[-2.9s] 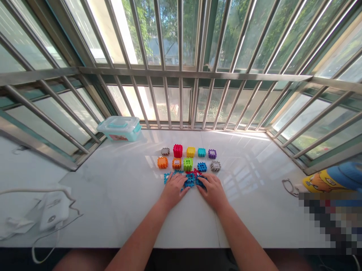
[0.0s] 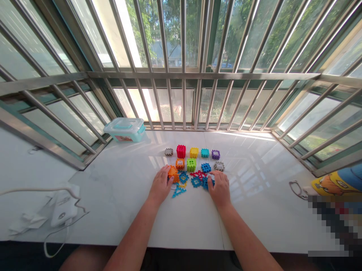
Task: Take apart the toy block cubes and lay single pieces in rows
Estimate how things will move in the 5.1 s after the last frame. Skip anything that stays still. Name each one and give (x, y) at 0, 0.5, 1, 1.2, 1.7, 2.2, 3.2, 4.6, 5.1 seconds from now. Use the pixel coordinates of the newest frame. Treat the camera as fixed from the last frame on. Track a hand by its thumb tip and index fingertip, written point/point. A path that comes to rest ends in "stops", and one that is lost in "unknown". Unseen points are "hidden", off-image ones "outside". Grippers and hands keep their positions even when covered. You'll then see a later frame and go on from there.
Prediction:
plain orange tile stack: (173, 175) (176, 177) (178, 179) (179, 177) (177, 176) (174, 177) (173, 179) hidden (162, 187)
orange window tile stack: (180, 163) (180, 163) (180, 163) (180, 163) (180, 163) (180, 163) (180, 163) (177, 178) (181, 177)
lime green tile stack: (191, 165) (191, 165) (191, 165) (191, 165) (191, 165) (191, 165) (191, 165) (184, 171) (191, 173)
bunch of light blue flat pieces: (180, 184) (180, 184) (178, 200) (179, 202) (179, 202) (179, 202) (184, 195) stops
bunch of blue and red flat pieces: (200, 179) (200, 179) (209, 184) stops
left hand: (172, 177)/(171, 167) (176, 184)/(176, 172) (178, 187)/(177, 174) (174, 183)/(174, 172) (175, 183)/(172, 180) (174, 191)/(176, 181) (173, 183)/(172, 174) (178, 186)/(181, 175) (185, 186)/(187, 175)
right hand: (210, 177)/(210, 174) (210, 178)/(209, 174) (184, 194)/(179, 185) (187, 191)/(183, 183) (184, 193)/(180, 181) (183, 191)/(184, 179) (191, 187)/(189, 178) (181, 175)/(185, 168) (199, 178)/(192, 170)

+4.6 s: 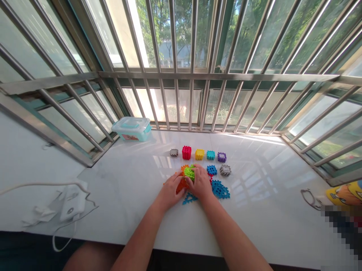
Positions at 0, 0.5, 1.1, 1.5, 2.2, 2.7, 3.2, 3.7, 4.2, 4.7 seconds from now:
plain orange tile stack: hidden (167, 188) (168, 189) hidden hidden hidden (179, 197) stops
orange window tile stack: (183, 179) (187, 179) (192, 181) (189, 182) (190, 182) (191, 184) (190, 184) (188, 183) (187, 185) (187, 186)
lime green tile stack: (189, 173) (197, 175) (200, 174) (200, 174) (198, 173) (196, 172) (197, 173) (197, 173) (198, 174) (197, 176)
left hand: (183, 188)/(187, 177) (191, 188)/(193, 177) (197, 191)/(194, 173) (181, 185)/(177, 176) (187, 179)/(179, 169) (182, 177)/(181, 175) (180, 178)/(181, 170) (175, 173)/(175, 174) (176, 173)/(176, 172) (180, 181)/(183, 174)
right hand: (187, 176)/(191, 170) (205, 181)/(198, 172) (209, 189)/(210, 173) (204, 182)/(211, 171) (203, 184)/(206, 177) (201, 185)/(205, 177) (202, 185)/(206, 177) (202, 184)/(207, 174) (204, 183)/(209, 170) (202, 185)/(203, 175)

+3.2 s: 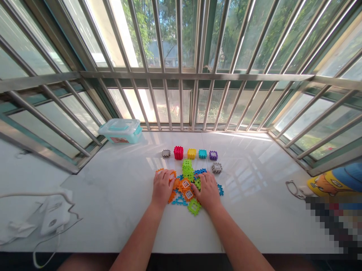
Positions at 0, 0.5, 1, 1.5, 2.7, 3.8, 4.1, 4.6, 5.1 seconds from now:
lime green tile stack: (189, 172) (189, 173) (190, 174) (189, 176) (189, 176) (191, 179) (191, 179) (188, 186) (190, 188)
gray window tile stack: (217, 168) (217, 168) (217, 168) (217, 168) (217, 168) (207, 170) (201, 173) (197, 176) (198, 175)
left hand: (173, 178)/(173, 171) (167, 174)/(167, 175) (168, 174)/(169, 173) (172, 182)/(175, 175) (169, 182)/(172, 173) (172, 187)/(163, 176) (178, 187)/(172, 174) (181, 192)/(176, 175) (180, 190)/(177, 178)
right hand: (194, 184)/(198, 176) (194, 183)/(199, 173) (196, 182)/(201, 169) (194, 184)/(195, 174) (193, 184)/(196, 177) (205, 173)/(210, 163) (204, 175)/(206, 164) (195, 184)/(195, 171) (202, 178)/(201, 172)

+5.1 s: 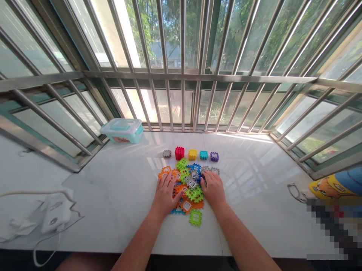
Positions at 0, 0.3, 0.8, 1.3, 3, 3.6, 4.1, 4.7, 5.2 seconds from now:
small gray tile stack: (167, 154) (167, 154) (167, 154) (167, 154) (169, 162) stops
red tile stack: (179, 153) (179, 153) (179, 153) (179, 153) (178, 152) (170, 173) stops
yellow tile stack: (192, 154) (192, 154) (192, 154) (192, 154) (192, 154) (192, 154) (189, 155) (193, 164) (192, 165)
left hand: (181, 191)/(177, 179) (181, 191)/(177, 179) (181, 191)/(177, 179) (181, 191)/(177, 179) (161, 149)/(168, 155) stops
right hand: (202, 179)/(202, 173) (206, 177)/(206, 175) (207, 176)/(206, 175) (201, 179)/(201, 177) (175, 148)/(176, 150) (174, 158)/(172, 158) (188, 151)/(184, 148) (192, 151)/(190, 151) (202, 148)/(199, 147)

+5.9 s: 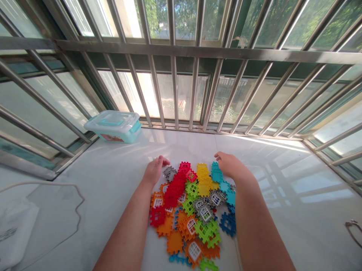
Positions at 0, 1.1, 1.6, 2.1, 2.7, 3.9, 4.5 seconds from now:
orange window tile stack: (187, 224) (187, 224) (187, 224) (187, 224) (212, 235) hidden hidden
lime green tile stack: (196, 211) (196, 211) (196, 211) (196, 211) (199, 200) (196, 197) (195, 196)
gray window tile stack: (209, 205) (209, 205) (209, 205) (209, 205) (212, 207) (213, 199) (212, 199)
purple window tile stack: hidden (228, 179) (229, 176) (233, 184) (233, 184) (232, 176) (230, 174)
left hand: (162, 156)/(169, 165) (162, 156)/(169, 165) (160, 156)/(168, 164) (156, 183)/(169, 177) (204, 229)/(189, 207) (204, 252)/(191, 217) (200, 246)/(192, 209)
right hand: (220, 160)/(215, 158) (229, 162)/(230, 166) (228, 181)/(227, 180) (203, 263)/(201, 238) (245, 223)/(245, 210) (237, 182)/(245, 172) (233, 192)/(236, 187)

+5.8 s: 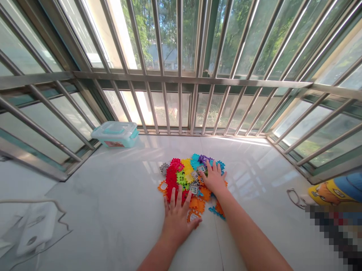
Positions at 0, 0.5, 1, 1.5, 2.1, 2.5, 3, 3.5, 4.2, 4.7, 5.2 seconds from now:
lime green tile stack: (183, 180) (164, 182) (169, 184) (174, 186) (172, 186) (173, 185) (170, 185) (166, 181) (138, 177) stops
gray window tile stack: (197, 180) (177, 172) (178, 174) hidden hidden hidden hidden hidden hidden hidden hidden
small gray tile stack: (164, 169) (138, 180) (142, 186) (145, 191) (145, 190) (144, 189) (143, 188) (136, 190) (99, 191) stops
red tile stack: (172, 181) (157, 190) (166, 198) (158, 186) (164, 198) (163, 194) (164, 197) (145, 185) (130, 187) stops
yellow tile stack: (187, 169) (163, 168) (162, 169) (163, 168) (160, 168) (160, 168) (160, 168) (157, 167) (134, 159) (136, 160) (131, 161)
turquoise tile stack: (196, 161) (168, 160) (159, 158) (159, 158) (159, 158) (159, 158) (159, 158) (159, 158) (142, 147) stops
purple window tile stack: (205, 160) (175, 154) (166, 151) (166, 151) (166, 151) (166, 151) (166, 151) (166, 151) (154, 144) (152, 149) (153, 151)
left hand: (198, 217)/(191, 192) (209, 209)/(201, 190) (159, 181)/(150, 170) (178, 199)/(169, 188) (159, 190)/(153, 179) (165, 197)/(157, 183) (169, 200)/(160, 183) (172, 205)/(170, 184) (134, 184)/(126, 175) stops
right hand: (201, 170)/(208, 161) (176, 169)/(178, 158) (203, 202)/(212, 188) (185, 169)/(190, 161) (195, 227)/(202, 204) (192, 194)/(199, 179) (198, 176)/(205, 167) (184, 166)/(188, 157) (178, 148)/(182, 143) (163, 148)/(165, 144) (182, 145)/(188, 144)

